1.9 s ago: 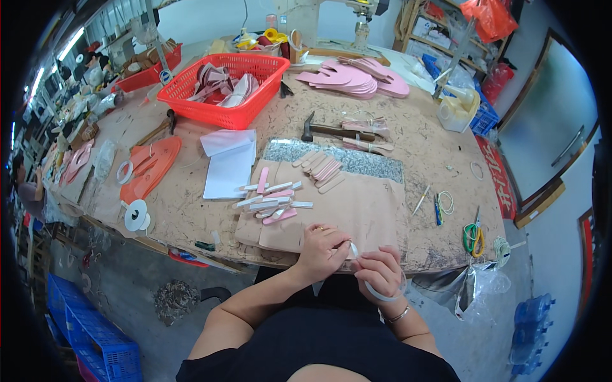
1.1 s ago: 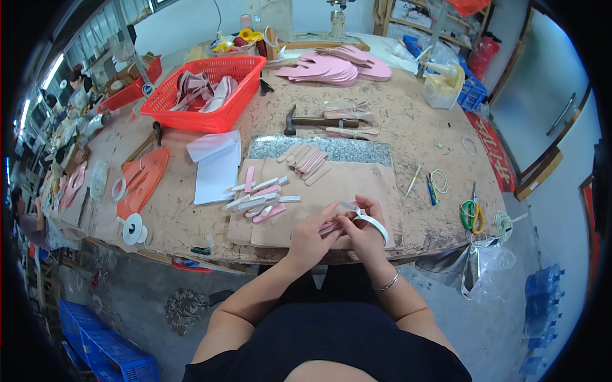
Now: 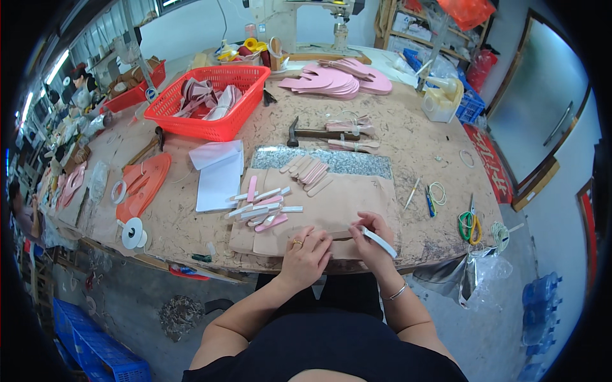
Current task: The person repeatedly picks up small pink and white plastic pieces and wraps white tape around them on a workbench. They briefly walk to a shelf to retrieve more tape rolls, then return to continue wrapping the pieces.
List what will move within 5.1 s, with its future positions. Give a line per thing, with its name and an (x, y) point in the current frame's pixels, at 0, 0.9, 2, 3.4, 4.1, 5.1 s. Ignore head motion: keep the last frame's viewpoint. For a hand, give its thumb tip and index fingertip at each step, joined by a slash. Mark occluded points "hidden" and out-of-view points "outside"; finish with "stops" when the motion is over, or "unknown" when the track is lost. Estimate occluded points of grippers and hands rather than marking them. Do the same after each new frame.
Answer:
thin white tape roll: (379, 243) (368, 242) (383, 236) (347, 239) (363, 250) (372, 239)
small pink strip: (333, 235) (328, 237) (333, 230) (308, 242) (317, 242) (331, 236)
left hand: (328, 253)/(329, 239) (335, 264)/(330, 238) (339, 246)/(335, 226) (304, 257)/(304, 248) (316, 264)/(310, 241) (325, 238)/(328, 233)
right hand: (349, 229)/(357, 213) (341, 232)/(349, 220) (351, 233)/(358, 231) (318, 236)/(321, 236) (334, 234)/(346, 219) (340, 234)/(344, 228)

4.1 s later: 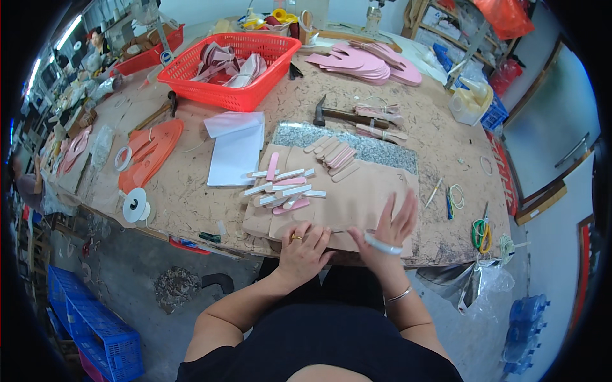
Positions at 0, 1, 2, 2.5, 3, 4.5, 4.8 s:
thin white tape roll: (382, 245) (392, 236) (380, 230) (426, 237) (420, 237) (389, 235) (411, 233)
small pink strip: (334, 230) (352, 228) (333, 234) (299, 203) hidden (298, 203) (298, 203)
small pink strip: (345, 172) (345, 172) (345, 172) (345, 172) (350, 177) (347, 232) (354, 230)
left hand: (331, 254)/(328, 230) (345, 228)/(348, 224) (326, 250)/(323, 238) (308, 212)/(305, 210) (344, 185)/(341, 181) (349, 262)/(347, 234) (347, 259)/(347, 233)
right hand: (354, 226)/(369, 211) (361, 227)/(365, 220) (348, 225)/(357, 216) (407, 219)/(412, 215) (400, 220)/(404, 217) (357, 230)/(367, 215) (379, 223)/(393, 209)

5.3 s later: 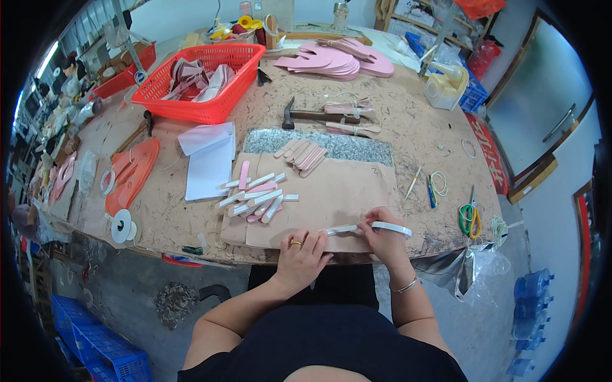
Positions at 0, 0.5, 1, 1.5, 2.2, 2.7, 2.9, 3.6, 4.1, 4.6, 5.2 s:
thin white tape roll: (391, 228) (394, 231) (388, 231) (384, 237) (390, 238) (403, 229) (386, 228) (366, 230) (385, 230) (379, 223) (365, 248)
small pink strip: (338, 231) (337, 230) (337, 230) (337, 224) (248, 190) stops
small pink strip: hidden hidden hidden hidden hidden (314, 208) (325, 231) (319, 235) (331, 231) stops
left hand: (326, 256)/(324, 233) (328, 256)/(326, 233) (332, 255)/(332, 232) (333, 227)/(332, 222) (299, 165)/(299, 160) (315, 207)/(315, 201) (316, 242)/(313, 229) (320, 259)/(320, 239) (325, 260)/(320, 237) (324, 260)/(320, 237) (325, 238)/(328, 232)
right hand: (360, 225)/(367, 218) (358, 227)/(373, 219) (358, 224)/(369, 217) (349, 229)/(359, 225) (369, 216)/(373, 216) (374, 214)/(384, 210) (352, 223)/(362, 215) (331, 231)/(338, 221) (354, 225)/(367, 204) (350, 223)/(356, 208) (336, 243)/(348, 233)

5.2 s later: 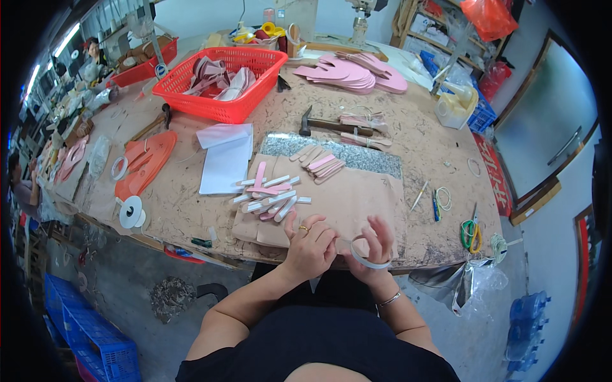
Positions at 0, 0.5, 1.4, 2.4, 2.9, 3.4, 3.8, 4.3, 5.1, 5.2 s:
thin white tape roll: (370, 253) (366, 266) (380, 234) (367, 259) hidden hidden hidden hidden hidden hidden
small pink strip: (338, 240) (330, 245) (287, 209) (287, 209) (287, 209) hidden hidden hidden hidden hidden
left hand: (332, 241)/(336, 236) (321, 239)/(327, 236) (326, 235)/(332, 222) (349, 228)/(355, 224) (349, 257)/(356, 244) (374, 259)/(382, 252) (380, 259)/(390, 244) (429, 299)/(430, 295) (501, 255)/(498, 257) (496, 245)/(492, 247)
right hand: (342, 247)/(355, 237) (333, 258)/(337, 259) (404, 224)/(379, 210) (376, 243)/(360, 243) (392, 296)/(396, 300) (373, 320)/(385, 318) (380, 329)/(384, 328) (417, 371)/(416, 373) (492, 290)/(490, 292) (501, 271)/(499, 272)

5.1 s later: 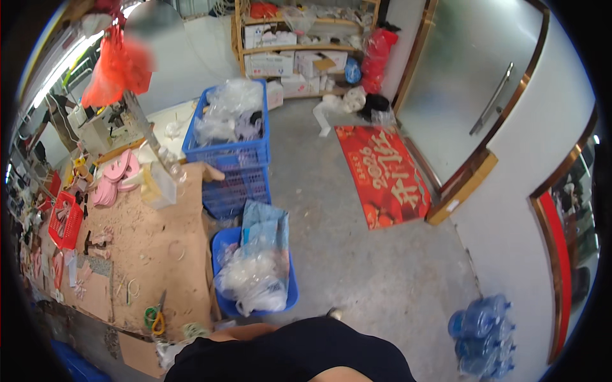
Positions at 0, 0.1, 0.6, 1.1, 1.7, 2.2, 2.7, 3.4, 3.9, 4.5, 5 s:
small white cardboard box: (274, 95) (274, 95) (274, 95) (274, 95) (274, 95) (274, 95) (255, 101) stops
left hand: (294, 332)/(296, 332) (299, 314)/(299, 314) (290, 253)/(287, 255) (307, 155)/(304, 157) (288, 135)/(287, 140) (289, 114)/(288, 120) (263, 106)/(254, 98) (261, 105)/(255, 97) (260, 100)/(253, 97) (242, 95)/(238, 94) (250, 100)/(248, 99)
right hand: (342, 350)/(345, 349) (361, 323)/(364, 321) (373, 210)/(375, 211) (349, 161)/(351, 164) (323, 113)/(324, 117) (313, 100)/(314, 104) (277, 107)/(276, 107) (266, 97)/(264, 92) (266, 97)/(263, 95) (267, 104)/(262, 100) (268, 106)/(262, 100)

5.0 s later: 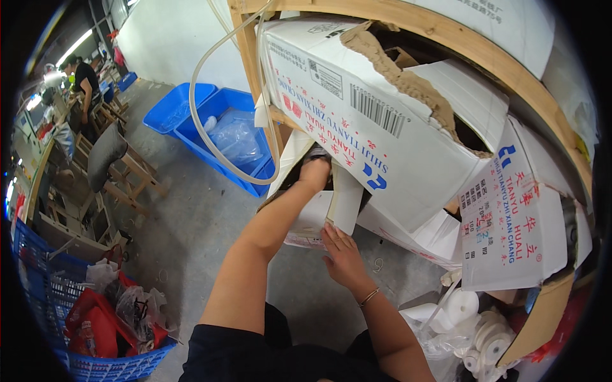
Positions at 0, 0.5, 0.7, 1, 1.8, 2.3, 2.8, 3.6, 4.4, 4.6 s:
stack of white tape rolls: hidden (307, 164) (312, 172) (307, 220) hidden hidden hidden hidden hidden hidden
white tape roll: hidden (317, 168) (323, 175) (325, 216) hidden hidden hidden hidden hidden hidden
left hand: (324, 176)/(323, 168) (321, 181)/(318, 168) (327, 178)/(331, 168) (322, 214)/(331, 200) unknown
right hand: (325, 260)/(323, 231) (323, 260)/(322, 231) (324, 258)/(322, 232) (331, 273)/(335, 256) unknown

